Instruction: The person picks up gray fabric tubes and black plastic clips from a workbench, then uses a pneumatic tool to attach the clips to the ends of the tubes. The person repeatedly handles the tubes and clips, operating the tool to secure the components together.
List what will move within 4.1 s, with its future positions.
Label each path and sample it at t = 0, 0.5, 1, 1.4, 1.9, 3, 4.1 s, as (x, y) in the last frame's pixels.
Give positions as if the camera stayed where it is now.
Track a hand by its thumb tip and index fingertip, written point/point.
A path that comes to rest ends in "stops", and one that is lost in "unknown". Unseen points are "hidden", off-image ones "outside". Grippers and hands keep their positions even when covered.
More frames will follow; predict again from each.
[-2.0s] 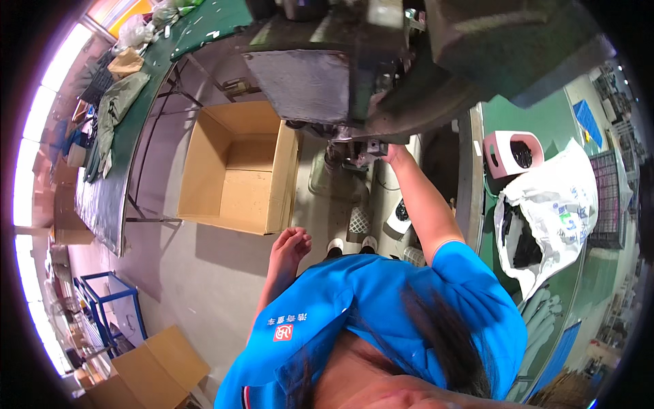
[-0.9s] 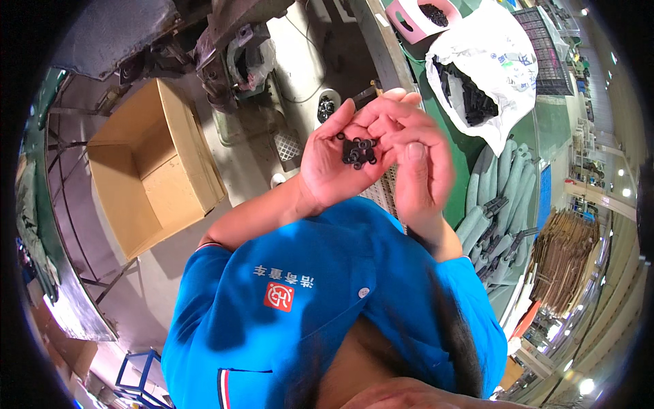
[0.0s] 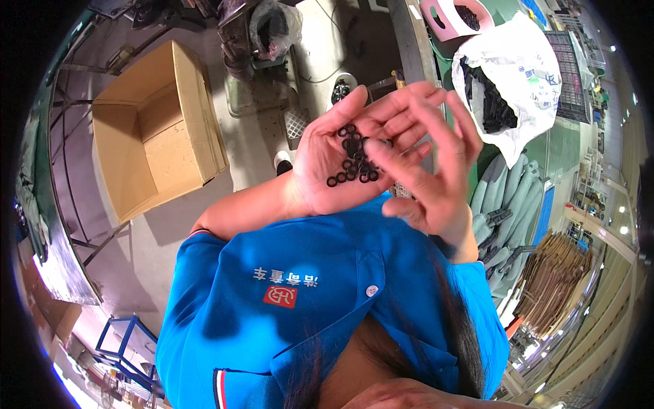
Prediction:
bunch of small black washers: (355, 156) (362, 165) (357, 169) (353, 168) (348, 160) (344, 157) (246, 177)
left hand: (359, 80)/(429, 90) (359, 85)/(433, 95) (350, 88)/(427, 98) (347, 85)/(428, 94) (340, 82)/(416, 86) (341, 83)/(410, 93) (230, 171)/(237, 162)
right hand: (381, 212)/(377, 147) (397, 227)/(392, 161) (415, 215)/(405, 155) (391, 234)/(385, 162) (398, 148)/(399, 132) (378, 148)/(379, 134) (268, 55)/(270, 50)

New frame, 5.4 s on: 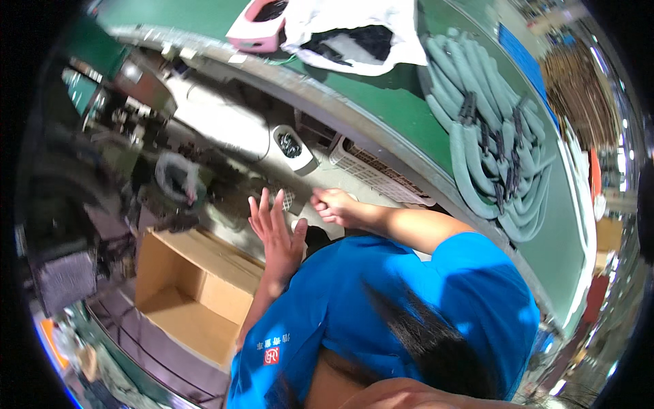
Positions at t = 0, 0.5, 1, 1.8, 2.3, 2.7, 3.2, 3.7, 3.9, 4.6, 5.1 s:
bunch of small black washers: hidden (439, 207) (466, 230) hidden hidden hidden (200, 180) hidden hidden hidden hidden
curved gray fabric tube: (463, 182) (463, 182) (460, 186) (257, 273) (198, 285) (204, 279) (221, 286) (219, 292) (216, 294) (203, 286) (163, 268)
left hand: (307, 218)/(284, 193) (421, 174)/(413, 163) (437, 137)/(430, 134) (266, 288)/(248, 274) (220, 286)/(204, 277) (220, 283)/(204, 277) (235, 293)/(220, 286) (234, 297)/(220, 293) (231, 298)/(215, 293) (219, 288)/(202, 284) (178, 271)/(166, 267)
right hand: (314, 189)/(314, 203) (440, 190)/(430, 189) (467, 213)/(458, 211) (301, 144)/(320, 183) (194, 209)/(221, 213) (197, 166)/(206, 176) (190, 176)/(185, 184) (175, 191)/(175, 194) (160, 207)/(161, 209) (165, 188)/(171, 192) (166, 190)/(173, 193)

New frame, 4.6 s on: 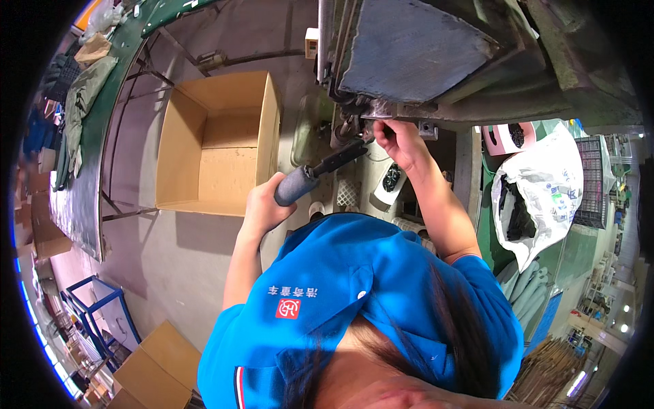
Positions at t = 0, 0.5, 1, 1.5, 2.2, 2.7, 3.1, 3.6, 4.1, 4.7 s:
bunch of small black washers: hidden hidden hidden hidden hidden hidden (392, 173) (379, 150) (378, 131) hidden
curved gray fabric tube: (293, 186) (301, 138) (280, 152) (291, 139) (307, 166) (327, 226) (306, 209) (292, 214) (286, 204) (289, 206)
left hand: (294, 202)/(289, 182) (298, 153)/(297, 136) (296, 159)/(299, 143) (300, 137)/(302, 114) (299, 175)/(305, 150) (330, 239)/(333, 222) (312, 220)/(308, 199) (293, 225)/(289, 209) (285, 215)/(280, 198) (290, 216)/(285, 200)
right hand: (380, 114)/(379, 122) (372, 111)/(369, 119) (373, 111)/(369, 124) (374, 111)/(368, 130) (388, 143)/(378, 153) (378, 216)/(374, 234) (398, 158)/(386, 161) (376, 135)/(369, 136) (371, 116)/(365, 115) (357, 115)/(355, 115)

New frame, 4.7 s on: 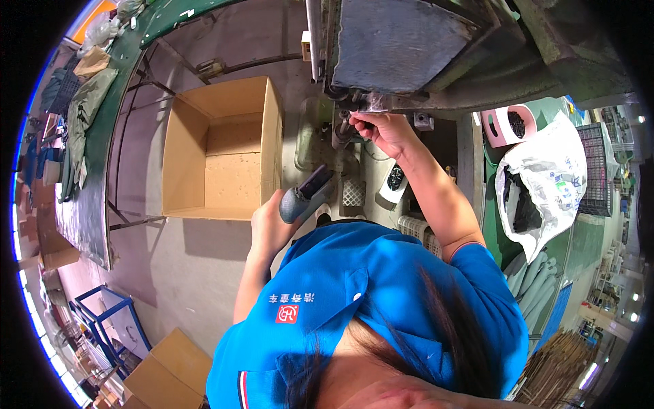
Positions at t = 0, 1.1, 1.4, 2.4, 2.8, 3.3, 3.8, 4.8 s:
curved gray fabric tube: (293, 207) (307, 211) (294, 224) (290, 225) (293, 224) (297, 229) (297, 228) (331, 217)
left hand: (294, 216)/(289, 200) (310, 219)/(303, 203) (300, 230)/(292, 218) (298, 232)/(289, 221) (297, 231)/(291, 221) (301, 236)/(292, 229) (300, 237)/(292, 225) (338, 226)/(335, 206)
right hand: (355, 113)/(353, 113) (390, 139)/(387, 148) (391, 115)/(387, 116) (359, 92)/(358, 93) (372, 89)/(370, 90) (358, 112)/(362, 102) (381, 101)/(380, 95) (436, 171)/(388, 164)

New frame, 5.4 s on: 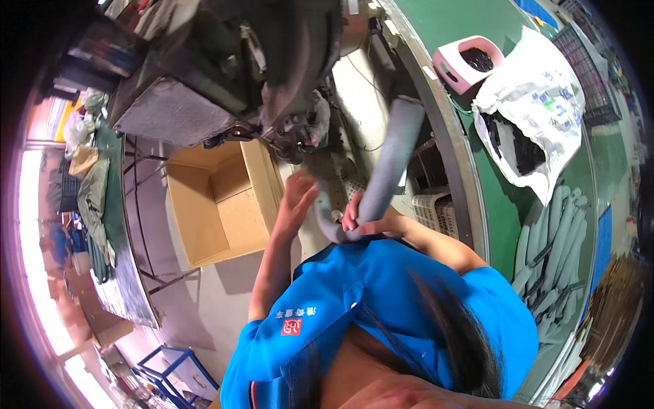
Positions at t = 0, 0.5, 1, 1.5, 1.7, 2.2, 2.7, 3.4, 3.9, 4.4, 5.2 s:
curved gray fabric tube: (366, 215) (388, 205) (394, 199) (406, 210) (410, 214) (413, 225) (408, 231) (375, 216) (372, 239) (379, 250) (377, 215)
left hand: (312, 197)/(294, 176) (423, 216)/(401, 166) (411, 220)/(391, 164) (406, 237)/(391, 183) (411, 239)/(399, 185) (417, 246)/(407, 201) (418, 255)/(396, 216) (389, 184)/(351, 127) (408, 184)/(402, 150) (414, 233)/(404, 205) (388, 232)/(388, 213)
right hand: (358, 237)/(354, 220) (358, 258)/(354, 235) (367, 264)/(357, 230) (403, 218)/(437, 176) (413, 207)/(441, 182) (426, 223)/(444, 193) (404, 245)/(433, 200) (370, 253)/(367, 225) (376, 264)/(380, 252) (374, 258)/(376, 243) (495, 149)/(503, 150)

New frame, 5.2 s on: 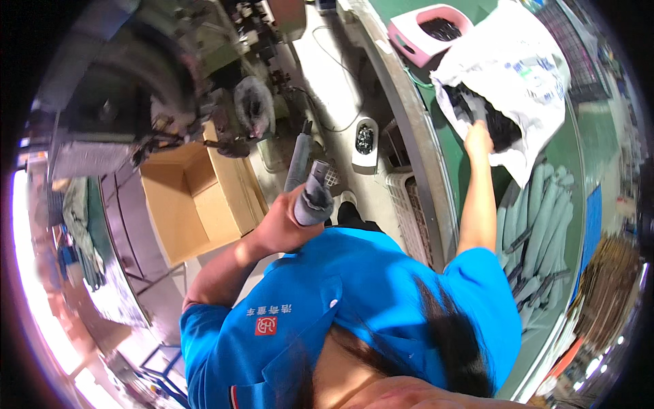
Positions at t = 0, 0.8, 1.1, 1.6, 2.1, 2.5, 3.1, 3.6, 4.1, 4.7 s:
curved gray fabric tube: (310, 208) (280, 255) (268, 264) (255, 248) (229, 209) (196, 176) (212, 155) (214, 154) (215, 152) (208, 182)
black plastic clip: hidden (314, 209) (293, 226) (273, 211) (251, 164) (226, 135) (245, 119) (248, 117) (248, 117) (215, 144)
left hand: (323, 224)/(322, 204) (302, 275)/(307, 248) (305, 280)/(308, 250) (282, 267)/(291, 239) (242, 219)/(245, 200) (211, 177)/(216, 157) (207, 171)/(205, 148) (207, 172)/(206, 146) (208, 171)/(207, 147) (204, 181)/(202, 162)
right hand: (465, 125)/(474, 125) (306, 202)/(305, 206) (282, 222)/(287, 221) (256, 199)/(274, 205) (236, 139)/(259, 145) (213, 110)/(211, 96) (240, 96)/(248, 95) (249, 96)/(255, 99) (249, 99)/(256, 102) (264, 65)/(267, 79)

